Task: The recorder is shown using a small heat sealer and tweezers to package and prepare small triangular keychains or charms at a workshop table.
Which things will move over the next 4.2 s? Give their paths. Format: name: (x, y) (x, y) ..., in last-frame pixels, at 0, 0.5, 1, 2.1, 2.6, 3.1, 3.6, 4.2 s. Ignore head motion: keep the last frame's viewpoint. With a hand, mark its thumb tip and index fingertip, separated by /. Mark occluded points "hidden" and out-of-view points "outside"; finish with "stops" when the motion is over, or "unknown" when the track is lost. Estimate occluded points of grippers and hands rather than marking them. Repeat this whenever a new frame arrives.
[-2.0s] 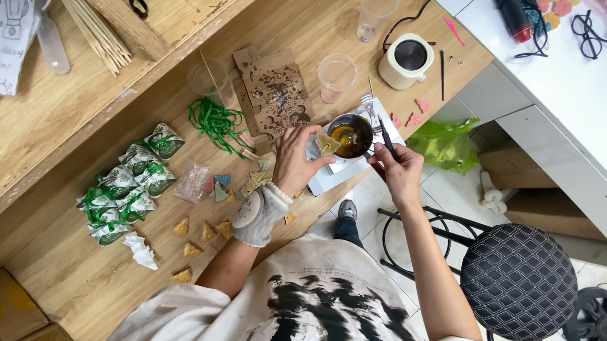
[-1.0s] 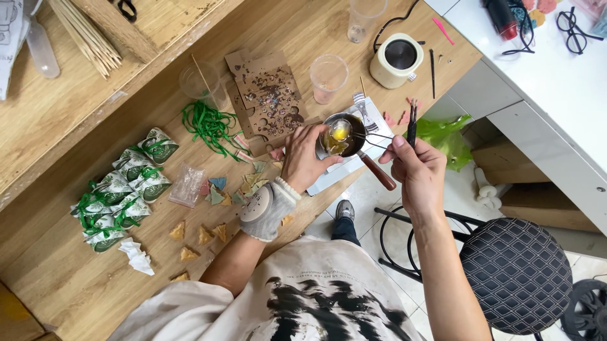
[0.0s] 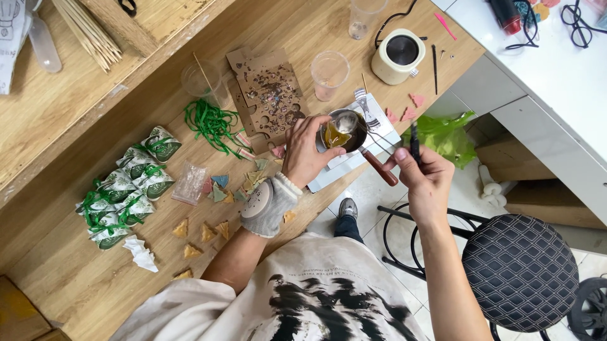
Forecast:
small metal ladle with wire handle: (349, 124) (344, 129) (343, 130) (342, 125) (338, 128) (319, 152) (308, 160) (318, 153)
black tweezers: (414, 144) (374, 142) (392, 127) (397, 157) (385, 140) (358, 126) (342, 130) (360, 128)
clear triangular mold: (333, 136) (319, 140) (319, 141) (330, 137) (277, 163) (164, 290) (174, 316) hidden
clear triangular mold: hidden hidden hidden hidden hidden (200, 251) (200, 251) (189, 278)
left hand: (344, 153)/(329, 119) (328, 155)/(314, 126) (329, 157)/(314, 127) (341, 153)/(325, 122) (296, 171)/(274, 147) (198, 273)/(171, 270) (200, 297)/(176, 295) (209, 275)/(188, 273)
right hand: (400, 150)/(393, 160) (364, 141)/(362, 147) (381, 133)/(374, 142) (381, 158)/(377, 160) (373, 143)/(370, 149) (354, 139)/(353, 145) (340, 146)/(340, 154) (356, 144)/(356, 155)

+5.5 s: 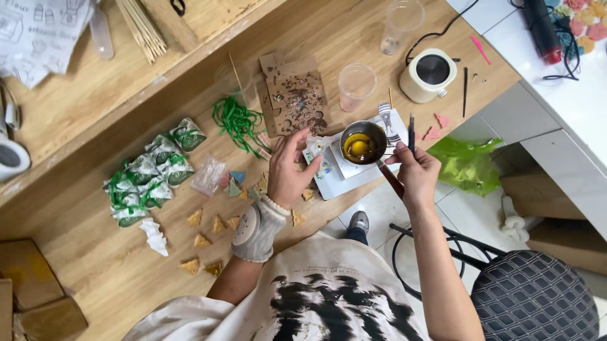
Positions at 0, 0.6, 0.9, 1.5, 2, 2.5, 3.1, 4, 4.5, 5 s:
small metal ladle with wire handle: (361, 149) (376, 143) (375, 134) (382, 122) (372, 129) (367, 145) (372, 144) (361, 141) (375, 137) (378, 122)
black tweezers: (412, 135) (438, 133) (445, 129) (442, 148) (445, 146) (400, 147) (427, 141) (402, 136) (436, 131) (440, 123)
clear triangular mold: (318, 146) (340, 140) (355, 143) (356, 140) (348, 140) (325, 144) (335, 144) (333, 143) (341, 141) (358, 136)
left hand: (319, 157)/(306, 130) (340, 152)/(339, 120) (358, 155)/(351, 118) (368, 151)/(354, 113) (349, 155)/(335, 120) (328, 158)/(309, 128) (337, 158)/(319, 124) (335, 157)/(319, 124) (340, 153)/(327, 122) (367, 147)/(356, 113)
right hand: (401, 144)/(394, 153) (425, 143)/(416, 154) (430, 138)/(419, 149) (426, 149)/(419, 153) (429, 152)/(418, 158) (391, 151)/(385, 155) (415, 148)/(406, 155) (393, 140)/(386, 149) (422, 140)/(413, 149) (427, 133)/(416, 140)

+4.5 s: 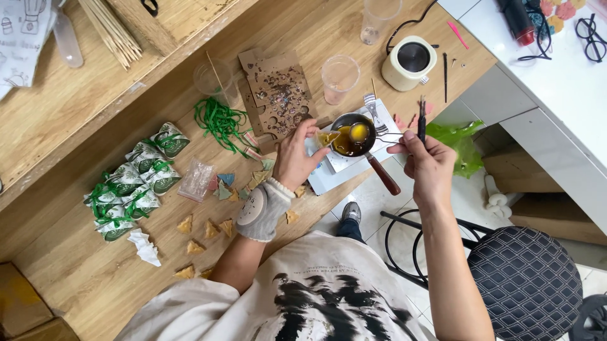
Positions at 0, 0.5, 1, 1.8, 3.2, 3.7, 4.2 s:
small metal ladle with wire handle: (361, 133) (363, 117) (365, 113) (344, 137) (334, 153) (329, 151) (324, 146)
black tweezers: (421, 122) (425, 115) (426, 122) (401, 117) (385, 124) (382, 127) (367, 131)
clear triangular mold: (327, 138) (344, 132) (345, 129) (259, 167) (186, 218) (186, 213) hidden
left hand: (327, 150)/(312, 120) (354, 143)/(340, 109) (354, 140)/(339, 106) (271, 174)/(243, 155) (194, 218)/(181, 206) (198, 217)/(179, 202) (222, 195)/(214, 189)
right hand: (409, 132)/(400, 142) (413, 127)/(403, 134) (409, 130)/(401, 136) (392, 129)/(386, 135) (379, 136)/(374, 144) (375, 138)/(369, 145) (364, 137)/(367, 138)

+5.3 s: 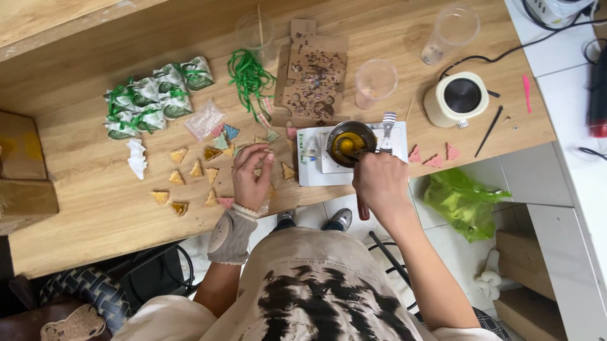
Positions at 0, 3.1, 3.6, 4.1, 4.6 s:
black tweezers: (360, 155) hidden hidden hidden (392, 170)
clear triangular mold: hidden hidden outside (26, 83) (289, 136)
left hand: (270, 157)/(268, 156) outside outside (58, 103)/outside (286, 152)/(278, 117)

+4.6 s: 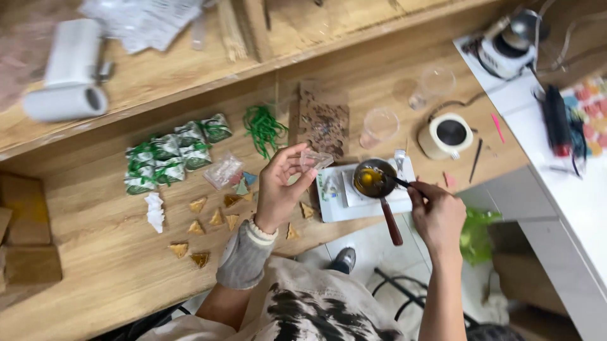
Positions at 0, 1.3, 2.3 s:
clear triangular mold: (316, 160) (381, 164) (383, 172)
left hand: (315, 173)/(305, 145) (380, 178)/(377, 144) (383, 187)/(380, 148)

